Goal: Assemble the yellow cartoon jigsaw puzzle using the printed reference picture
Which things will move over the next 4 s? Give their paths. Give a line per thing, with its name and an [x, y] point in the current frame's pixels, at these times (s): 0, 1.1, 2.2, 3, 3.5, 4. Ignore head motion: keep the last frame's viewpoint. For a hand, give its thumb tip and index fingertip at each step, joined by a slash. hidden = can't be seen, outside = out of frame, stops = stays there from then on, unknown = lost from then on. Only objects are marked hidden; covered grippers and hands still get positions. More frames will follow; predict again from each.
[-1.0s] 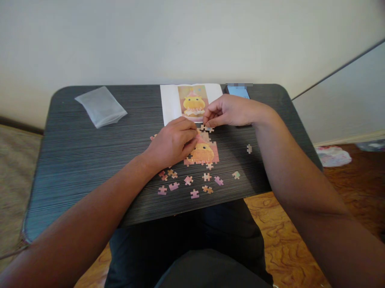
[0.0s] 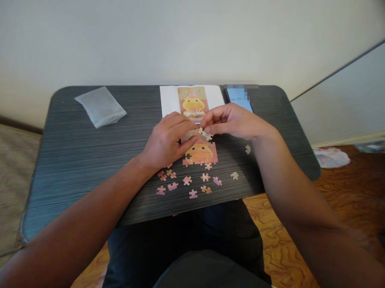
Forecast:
pale beige jigsaw piece: [208, 136] [199, 128] [202, 129] [203, 129] [203, 129] [210, 122]
pale beige jigsaw piece: [202, 131] [196, 122] [199, 123] [201, 123] [203, 122] [210, 114]
left hand: [198, 137]/[199, 132] [198, 133]/[195, 123] [198, 137]/[201, 137] [200, 139]/[200, 136] [200, 139]/[199, 138] [191, 130]/[197, 129]
right hand: [205, 134]/[201, 130] [197, 126]/[193, 120] [200, 126]/[201, 120] [201, 126]/[204, 123] [202, 126]/[204, 122] [209, 118]/[211, 113]

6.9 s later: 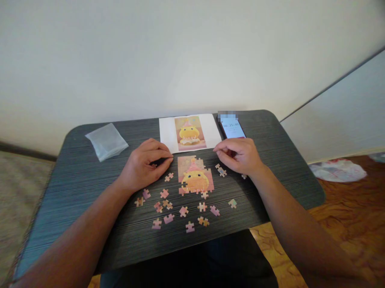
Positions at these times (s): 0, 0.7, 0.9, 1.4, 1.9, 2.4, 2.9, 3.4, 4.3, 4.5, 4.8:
left hand: [172, 159]/[175, 160] [171, 159]/[175, 161] [171, 159]/[175, 159] [176, 166]/[183, 164] [183, 172]/[190, 168] [186, 174]/[193, 167] [191, 180]/[199, 170] [194, 182]/[202, 169] [193, 180]/[199, 166] [194, 179]/[198, 166] [194, 177]/[199, 167]
right hand: [219, 154]/[216, 155] [218, 154]/[216, 156] [218, 155]/[215, 156] [216, 157]/[213, 158] [209, 163]/[202, 165] [211, 158]/[205, 158] [213, 154]/[209, 154] [202, 162]/[203, 159] stops

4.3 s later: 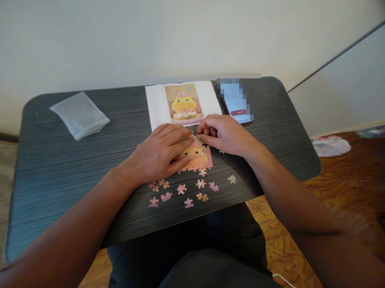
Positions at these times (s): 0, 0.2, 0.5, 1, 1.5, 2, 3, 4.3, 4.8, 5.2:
pale beige jigsaw piece: [222, 149] [222, 149] [222, 149] [222, 149] [222, 149] [222, 149] [224, 152] [226, 154] [205, 138] [197, 136]
pinkish beige jigsaw piece: [197, 139] [198, 139] [197, 140] [199, 140] [199, 139] [212, 124] stops
left hand: [190, 159]/[196, 143] [191, 157]/[195, 143] [191, 155]/[196, 144] [190, 156]/[196, 144] [189, 157]/[200, 146] [188, 157]/[199, 146] [185, 154]/[197, 147] stops
right hand: [200, 138]/[200, 136] [200, 137]/[200, 136] [198, 137]/[201, 137] [198, 137]/[201, 136] [197, 137]/[202, 137] [214, 122]/[216, 122] [224, 152]/[225, 147] [227, 156]/[229, 153] [203, 140]/[201, 136] [198, 136]/[196, 133]

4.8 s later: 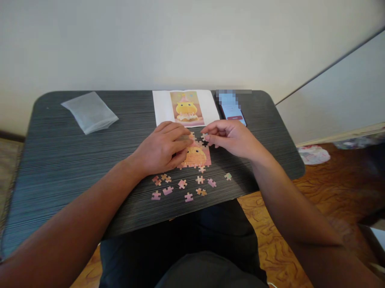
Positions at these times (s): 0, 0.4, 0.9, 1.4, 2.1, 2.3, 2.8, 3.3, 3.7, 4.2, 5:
pale beige jigsaw piece: [206, 138] [199, 136] [199, 137] [198, 138] [197, 140] stops
pale beige jigsaw piece: [218, 145] [218, 145] [218, 145] [218, 145] [218, 145] [218, 145] [218, 145] [223, 142] [218, 141] [202, 137] [201, 139]
right hand: [204, 140]/[202, 136] [200, 136]/[198, 134] [202, 136]/[200, 136] [198, 135]/[201, 137] [198, 137]/[202, 140] [198, 137]/[202, 140] [209, 129]/[212, 132] [224, 146]/[223, 143] [216, 141]/[217, 139] [203, 139]/[205, 137] [202, 138]/[204, 139]

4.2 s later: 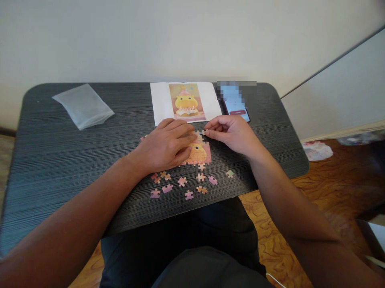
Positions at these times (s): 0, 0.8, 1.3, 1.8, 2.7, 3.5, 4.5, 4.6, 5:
pinkish beige jigsaw piece: [212, 122] [212, 122] [212, 122] [212, 122] [212, 125] [212, 134] [206, 141] stops
left hand: [191, 147]/[198, 140] [190, 146]/[199, 140] [190, 146]/[198, 138] [176, 137]/[187, 134] [169, 128]/[177, 123] [189, 148]/[201, 142] [192, 149]/[204, 142] stops
right hand: [204, 135]/[206, 133] [203, 134]/[205, 135] [205, 129]/[207, 132] [213, 133]/[208, 133] [215, 127]/[214, 126] [215, 138]/[214, 133] [210, 142]/[204, 142] [211, 142]/[204, 143] [211, 147]/[209, 148]

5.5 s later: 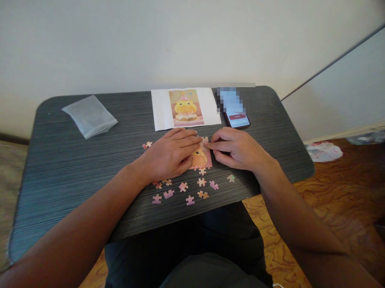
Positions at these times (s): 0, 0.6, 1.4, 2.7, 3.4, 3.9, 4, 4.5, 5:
pale greenish beige jigsaw piece: hidden hidden hidden [241, 151] [217, 132] [201, 129] [199, 129] [196, 133] [196, 133]
left hand: [194, 156]/[205, 146] [194, 156]/[204, 146] [193, 156]/[204, 147] [170, 132]/[174, 133] [173, 136]/[179, 136] [174, 136]/[181, 136] [177, 138]/[185, 137] [187, 147]/[193, 145] [188, 147]/[192, 145]
right hand: [213, 153]/[207, 151] [208, 157]/[205, 153] [223, 146]/[213, 145] [241, 155]/[242, 150] [218, 137]/[218, 130] [202, 129]/[197, 127] [201, 130]/[196, 129] [197, 132]/[196, 131] [196, 132]/[195, 128]

